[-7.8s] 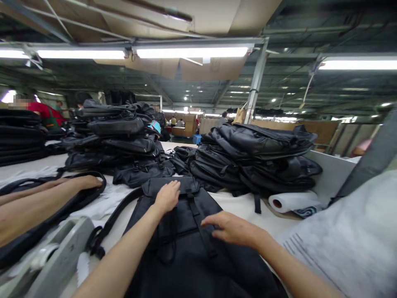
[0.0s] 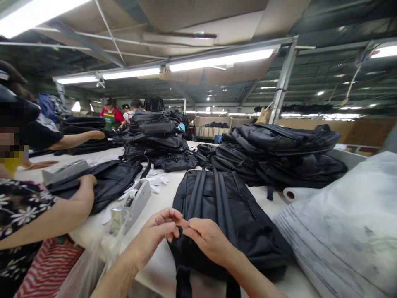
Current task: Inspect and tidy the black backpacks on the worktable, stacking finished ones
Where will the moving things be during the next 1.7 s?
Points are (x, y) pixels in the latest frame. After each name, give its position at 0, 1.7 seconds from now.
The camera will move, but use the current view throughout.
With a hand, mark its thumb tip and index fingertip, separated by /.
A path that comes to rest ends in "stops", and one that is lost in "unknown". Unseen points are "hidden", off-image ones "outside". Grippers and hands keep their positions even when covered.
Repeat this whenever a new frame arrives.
black backpack: (220, 219) (221, 208)
left hand: (177, 225)/(180, 219) (182, 211)/(185, 222)
right hand: (188, 234)/(182, 236) (182, 211)/(178, 195)

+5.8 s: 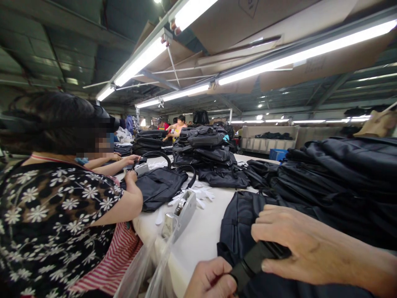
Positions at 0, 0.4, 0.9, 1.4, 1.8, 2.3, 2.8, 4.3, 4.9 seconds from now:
black backpack: (273, 257) (294, 273) (320, 295) (299, 270) (291, 258) (286, 253) (296, 254) (282, 246) (293, 245)
left hand: (235, 279)/(234, 295) (231, 281)/(226, 296) (239, 248)/(226, 265) (228, 214)/(213, 225) (230, 220)/(217, 232) (233, 231)/(223, 244) (249, 210)/(258, 226) (232, 212)/(228, 225) (245, 231)/(247, 219)
right hand: (264, 261)/(273, 256) (260, 268)/(260, 254) (253, 245)/(254, 222) (251, 202)/(258, 192) (256, 199)/(262, 189) (261, 205)/(264, 196) (261, 193)/(266, 195) (251, 189)/(259, 184) (248, 190)/(258, 184)

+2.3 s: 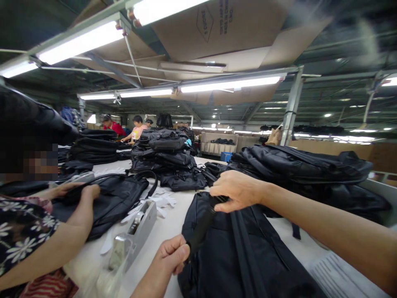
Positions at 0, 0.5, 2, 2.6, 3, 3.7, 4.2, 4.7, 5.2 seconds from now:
black backpack: (236, 252) (242, 252) (232, 246) (240, 242) (235, 240) (233, 252) (247, 264) (249, 267) (250, 266)
left hand: (193, 244)/(184, 261) (207, 219)/(214, 231) (192, 223)/(189, 237) (204, 239)/(205, 225) (207, 220)/(215, 222) (200, 256)/(198, 272) outside (194, 290)/(205, 292) (208, 294)/(215, 281)
right hand: (217, 210)/(219, 201) (217, 199)/(220, 200) (209, 196)/(215, 190) (207, 197)/(214, 190) (201, 197)/(211, 194) (231, 216)/(225, 226) (224, 264)/(212, 288) (231, 285)/(220, 291) (233, 297)/(217, 290)

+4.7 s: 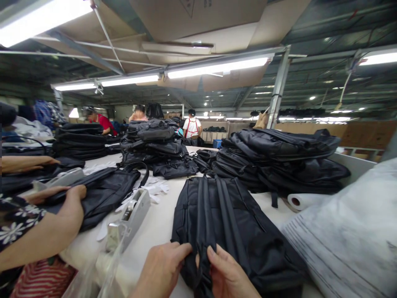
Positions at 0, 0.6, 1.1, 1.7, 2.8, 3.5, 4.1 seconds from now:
black backpack: (226, 232) (227, 231) (225, 228) (222, 224) (219, 221) (207, 211) (209, 219)
left hand: (182, 257)/(191, 257) (191, 257)/(198, 247) (192, 256)/(196, 230) (193, 212)/(192, 214) (194, 207)/(195, 205) (194, 202)/(192, 204) unknown
right hand: (208, 247)/(201, 254) (211, 256)/(199, 253) unknown

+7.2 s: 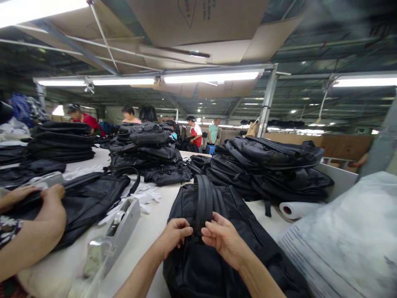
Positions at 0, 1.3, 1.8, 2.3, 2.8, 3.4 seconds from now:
black backpack: (220, 240) (222, 241) (225, 244) (229, 248) stops
right hand: (205, 221)/(208, 214) (189, 246)/(190, 252) (193, 243)/(191, 246) (198, 251)/(196, 219) (190, 232)/(189, 229) (193, 222)/(198, 225)

